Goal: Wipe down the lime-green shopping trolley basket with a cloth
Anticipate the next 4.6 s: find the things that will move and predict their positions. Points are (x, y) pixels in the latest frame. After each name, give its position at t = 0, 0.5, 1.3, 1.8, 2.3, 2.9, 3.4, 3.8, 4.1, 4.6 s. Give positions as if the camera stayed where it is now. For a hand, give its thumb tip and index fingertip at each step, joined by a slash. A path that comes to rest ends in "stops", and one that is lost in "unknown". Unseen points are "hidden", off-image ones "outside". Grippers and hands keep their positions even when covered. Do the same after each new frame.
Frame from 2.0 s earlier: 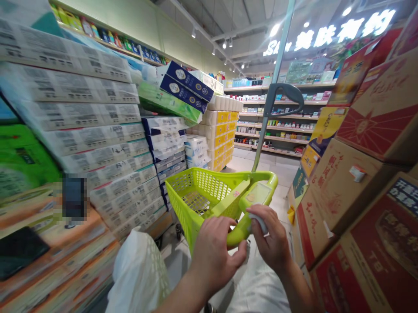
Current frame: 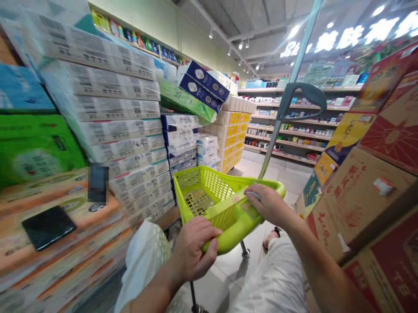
lime-green shopping trolley: (217, 200) (220, 199) (222, 198) (225, 194) (223, 197) (224, 192) stops
small white cloth: (253, 196) (250, 198) (245, 192) (250, 197) (245, 198) (215, 195) (222, 198) (255, 199) (224, 207) (235, 203)
left hand: (215, 238)/(222, 240) (204, 233)/(209, 240) (196, 202)/(204, 195) (225, 201)/(226, 195) (225, 220)/(226, 192) (220, 216)/(210, 215) (227, 218)/(212, 216) (229, 217)/(211, 215) (227, 217)/(213, 214) (223, 220)/(211, 215)
right hand: (248, 192)/(244, 195) (246, 194)/(243, 197) (245, 191)/(240, 188) (250, 196)/(245, 188) (247, 198)/(241, 191) (220, 196)/(214, 194) (227, 199)/(220, 192) (258, 201)/(252, 192) (229, 214)/(218, 205) (229, 221)/(219, 211)

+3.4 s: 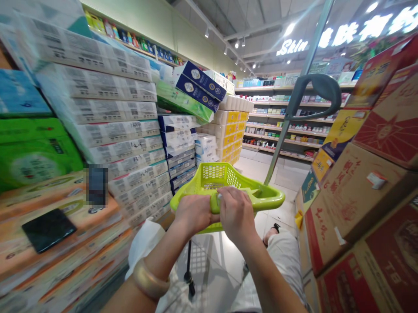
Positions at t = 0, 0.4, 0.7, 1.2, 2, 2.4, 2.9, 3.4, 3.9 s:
small white cloth: (220, 197) (252, 196) (222, 205) (233, 201) (254, 207) (223, 206) (221, 192) (220, 190) (211, 191)
right hand: (225, 197)/(218, 190) (255, 198)/(249, 190) (227, 212)/(217, 203) (227, 219)/(218, 209) (252, 217)/(246, 206) (230, 213)/(220, 202) (218, 195)/(212, 191) (222, 191)/(221, 193) (216, 191)/(211, 192)

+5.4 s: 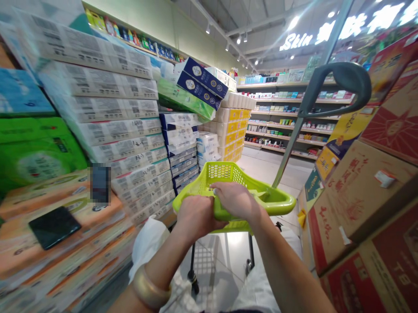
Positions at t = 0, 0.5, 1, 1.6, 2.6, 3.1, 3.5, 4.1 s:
lime-green shopping trolley: (227, 190) (227, 190) (224, 195) (222, 197) (220, 193) (217, 191) stops
small white cloth: (214, 190) (220, 191) (245, 191) (255, 204) (263, 206) (254, 215) (246, 215) (250, 202)
left hand: (225, 221)/(212, 212) (223, 221)/(209, 212) (217, 220)/(206, 209) (211, 218)/(210, 189) (220, 218)/(221, 190) (248, 233)/(242, 216) (238, 231)/(236, 221) (229, 231)/(225, 229)
right hand: (220, 191)/(215, 190) (225, 193)/(219, 189) (247, 193)/(240, 187) (254, 200)/(245, 184) (262, 207)/(255, 201) (260, 212)/(255, 204) (248, 220)/(243, 209) (252, 196)/(249, 191)

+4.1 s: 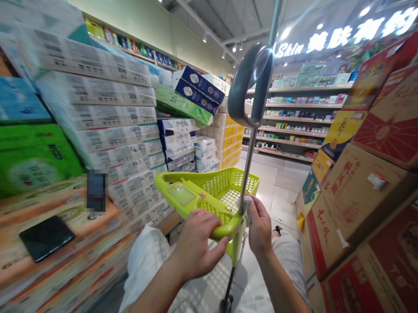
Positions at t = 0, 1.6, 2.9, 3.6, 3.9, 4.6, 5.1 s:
lime-green shopping trolley: (214, 198) (206, 208) (209, 213) (207, 217) (208, 216) (209, 205) (212, 201)
small white cloth: (248, 207) (231, 179) (240, 39) (166, 102) (243, 57) (223, 192) (220, 214)
left hand: (227, 237)/(223, 235) (218, 207)/(217, 184) (214, 154)/(196, 108) (213, 156)/(200, 113) (212, 157)/(200, 114) (213, 196)/(204, 167) (217, 212)/(220, 194)
right hand: (250, 201)/(247, 196) (234, 179)/(239, 159) (231, 70)/outside (190, 96)/(147, 85) (241, 69)/(234, 31) (223, 196)/(215, 183) (227, 219)/(216, 213)

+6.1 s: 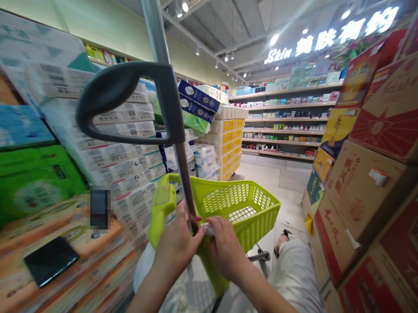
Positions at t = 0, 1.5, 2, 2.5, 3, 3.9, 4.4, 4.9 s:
small white cloth: (208, 230) (211, 229) (204, 233) (205, 235) (206, 237) (209, 227) (211, 223) (223, 229)
left hand: (201, 225)/(190, 201) (197, 232)/(190, 208) (196, 227)/(195, 217) (194, 229)/(195, 223) (187, 228)/(172, 208) (202, 252)/(211, 222) (201, 255)/(210, 225) (200, 254)/(209, 231)
right hand: (214, 242)/(204, 224) (205, 237)/(200, 239) (203, 239)/(195, 226) (205, 241)/(199, 231) (210, 237)/(204, 231) (208, 224)/(208, 236) (214, 230)/(210, 233) (224, 234)/(219, 228)

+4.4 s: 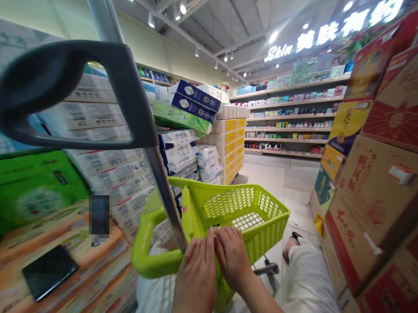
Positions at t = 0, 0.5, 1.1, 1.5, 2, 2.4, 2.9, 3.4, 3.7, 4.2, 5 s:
small white cloth: (216, 229) (229, 235) (226, 240) (225, 237) (217, 232) (224, 238) (230, 238) (231, 249) (241, 244) (248, 238) (231, 256)
right hand: (219, 237)/(215, 240) (230, 240)/(224, 234) (230, 245)/(223, 235) (230, 243)/(221, 233) (221, 246)/(214, 237) (228, 246)/(220, 235) (235, 243)/(229, 231) (236, 254)/(229, 244) (240, 249)/(232, 241) (247, 242)/(239, 235) (234, 256)/(225, 252)

